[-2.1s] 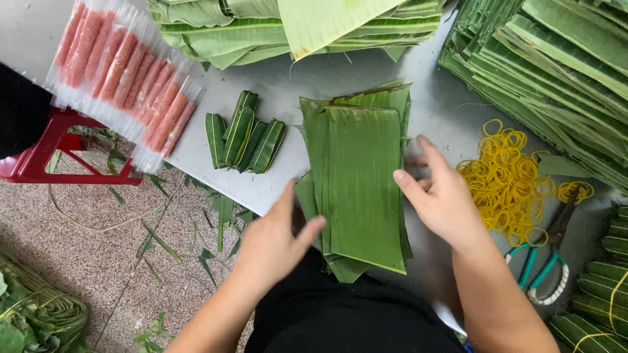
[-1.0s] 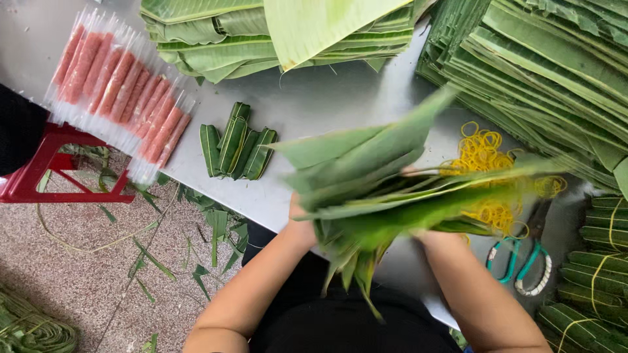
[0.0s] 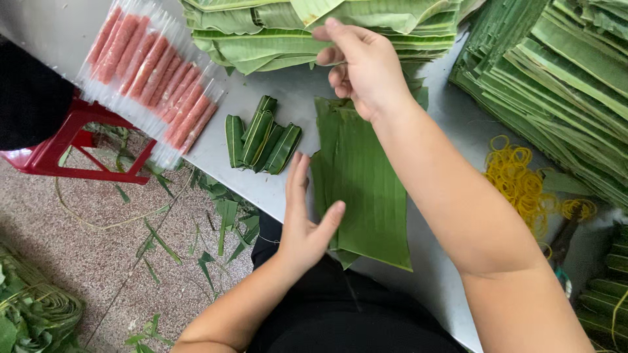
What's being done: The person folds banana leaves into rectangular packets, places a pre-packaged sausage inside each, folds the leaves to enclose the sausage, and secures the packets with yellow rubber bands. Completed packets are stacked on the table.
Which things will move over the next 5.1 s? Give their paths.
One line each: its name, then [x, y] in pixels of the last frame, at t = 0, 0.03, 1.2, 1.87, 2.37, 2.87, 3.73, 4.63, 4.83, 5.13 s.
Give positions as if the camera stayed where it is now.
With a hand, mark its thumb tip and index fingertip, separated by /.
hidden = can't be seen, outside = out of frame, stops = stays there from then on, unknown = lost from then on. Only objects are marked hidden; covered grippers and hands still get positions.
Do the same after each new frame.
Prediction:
pale green banana leaf: [316, 9] [314, 9] [444, 146] [419, 159] [273, 141] [208, 158] [154, 193] [367, 264] [379, 252] [395, 185]
left hand: [340, 203]/[303, 157] [335, 199]/[305, 155] [224, 123]/[249, 111] [271, 131]/[291, 126] [294, 153]/[295, 135] [232, 157]/[232, 137] [126, 185]/[110, 150] [383, 242]/[375, 235] [378, 263]/[372, 256] [293, 171]/[283, 151]
right hand: [335, 16]/[316, 36] [335, 13]/[315, 34] [411, 222]/[395, 231] [427, 208]/[410, 232] [366, 204]/[365, 220] [364, 204]/[363, 201] [345, 233]/[339, 224] [373, 233]/[390, 217] [383, 221]/[392, 223] [404, 194]/[400, 186]

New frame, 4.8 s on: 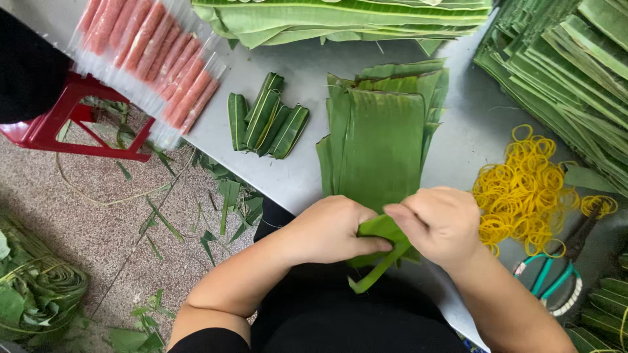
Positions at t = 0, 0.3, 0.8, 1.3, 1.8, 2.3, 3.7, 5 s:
pale green banana leaf: [383, 240] [403, 171] [380, 161] [386, 161] [379, 165] [386, 161] hidden hidden
pink sausage in plastic wrap: [182, 90] [182, 90] [191, 81] [369, 199] [379, 199] hidden hidden hidden
dark green banana leaf wrapper: [383, 167] [383, 167] [383, 167] [383, 167] [383, 167] [383, 167] [396, 181] [399, 153]
left hand: [381, 251]/[375, 243] [295, 154]/[284, 133] [187, 88]/[173, 77] [357, 196]/[366, 189] [358, 195]/[343, 199] [368, 201]/[370, 186] [373, 193]/[370, 165] [374, 166]/[379, 133]
right hand: [388, 207]/[397, 210] [412, 180]/[409, 172] [367, 222]/[352, 191] [395, 214]/[390, 208] [397, 204]/[408, 208] [390, 202]/[390, 188] [398, 191]/[405, 166] [397, 172]/[393, 144]

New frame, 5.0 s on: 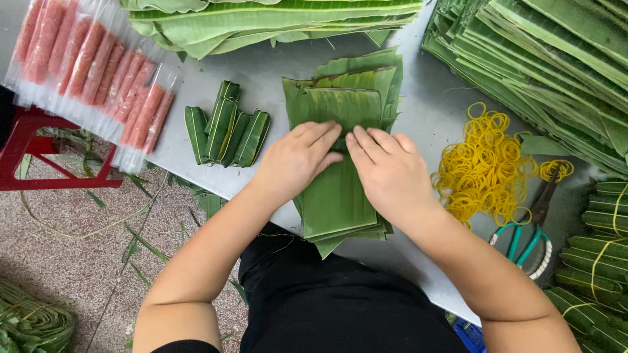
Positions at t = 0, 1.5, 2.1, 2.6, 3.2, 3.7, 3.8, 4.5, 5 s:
dark green banana leaf wrapper: [341, 142] [360, 189] [363, 227] [365, 223] [370, 216] [364, 201] [365, 203] [361, 205] [338, 188]
yellow rubber band: hidden hidden hidden hidden hidden hidden hidden [378, 192] [330, 196]
left hand: [339, 159]/[337, 126] [350, 240]/[353, 149] [347, 229]/[366, 186] [356, 225]/[376, 189] [350, 232]/[374, 184] [362, 234]/[352, 166] [363, 239]/[354, 165] [347, 238]/[342, 169] [320, 207]/[360, 171]
right hand: [360, 161]/[352, 134] [363, 225]/[372, 161] [348, 232]/[341, 214] [345, 242]/[339, 209] [382, 191]/[368, 180] [446, 120]/[455, 110] [465, 113]/[475, 112] [382, 197]/[373, 196] [349, 245]/[348, 224]

